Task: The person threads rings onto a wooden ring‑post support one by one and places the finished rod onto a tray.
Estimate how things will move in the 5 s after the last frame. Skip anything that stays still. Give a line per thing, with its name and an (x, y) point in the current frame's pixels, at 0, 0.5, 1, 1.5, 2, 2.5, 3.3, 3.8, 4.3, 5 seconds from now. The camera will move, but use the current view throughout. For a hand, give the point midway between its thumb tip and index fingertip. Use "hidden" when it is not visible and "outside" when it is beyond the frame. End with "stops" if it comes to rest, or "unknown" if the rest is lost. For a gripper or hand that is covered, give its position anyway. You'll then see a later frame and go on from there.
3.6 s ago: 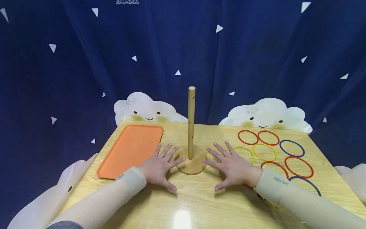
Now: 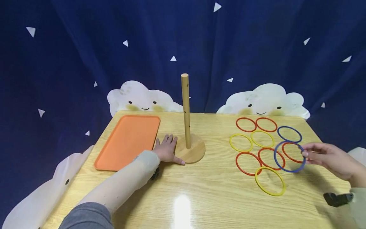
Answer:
blue plastic ring: (277, 149) (244, 105) (203, 76) (190, 93) (192, 136) (190, 145) stops
yellow plastic ring: (270, 181) (270, 181) (270, 181) (270, 181) (270, 181) (270, 181) (270, 181) (270, 181) (273, 182) (278, 183)

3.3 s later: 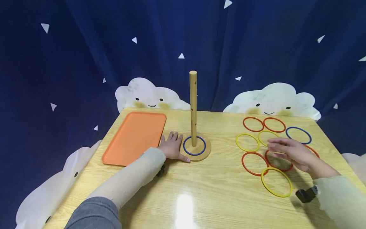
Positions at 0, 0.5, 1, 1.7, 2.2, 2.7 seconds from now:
yellow plastic ring: (277, 182) (277, 182) (280, 183) (285, 184) (256, 138) (225, 92)
right hand: (270, 144) (293, 167) unknown

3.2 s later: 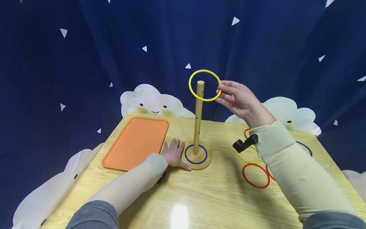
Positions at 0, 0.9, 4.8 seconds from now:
yellow plastic ring: hidden (199, 146) (197, 155)
red plastic ring: hidden (306, 169) (290, 125)

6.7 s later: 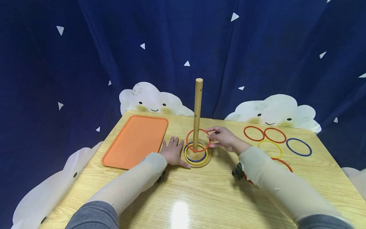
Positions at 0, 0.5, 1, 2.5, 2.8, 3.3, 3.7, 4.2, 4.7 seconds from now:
red plastic ring: (198, 141) (198, 149) stops
red plastic ring: (279, 170) (279, 170) (279, 170) (279, 170) (280, 169) (282, 168) (282, 145) (259, 106) (221, 83)
right hand: (208, 133) (207, 141) (231, 134) (286, 157) (286, 161) (289, 160) (293, 148) (270, 106) (236, 82)

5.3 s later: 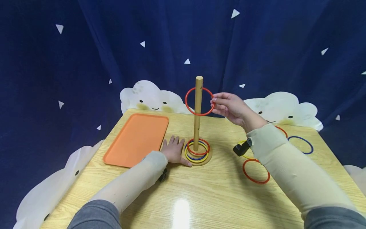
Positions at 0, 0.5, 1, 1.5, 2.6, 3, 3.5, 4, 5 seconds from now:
red plastic ring: (200, 101) (200, 141) (197, 148) stops
red plastic ring: (256, 171) (256, 171) (256, 171) (256, 171) (256, 171) (257, 171) (250, 153) (237, 100) (196, 119)
right hand: (214, 100) (210, 136) (207, 142) (226, 136) (262, 158) (260, 162) (255, 145) (244, 98) (206, 114)

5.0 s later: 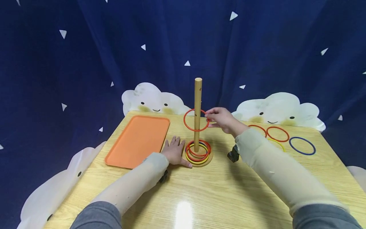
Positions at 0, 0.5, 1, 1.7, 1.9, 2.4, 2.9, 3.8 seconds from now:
red plastic ring: (196, 120) (198, 144) (199, 150) stops
yellow plastic ring: (250, 150) (250, 150) (250, 150) (250, 150) (249, 150) (238, 149) (233, 128) (216, 56)
right hand: (206, 115) (207, 138) (210, 143) (254, 135) (258, 138) (248, 142) unknown

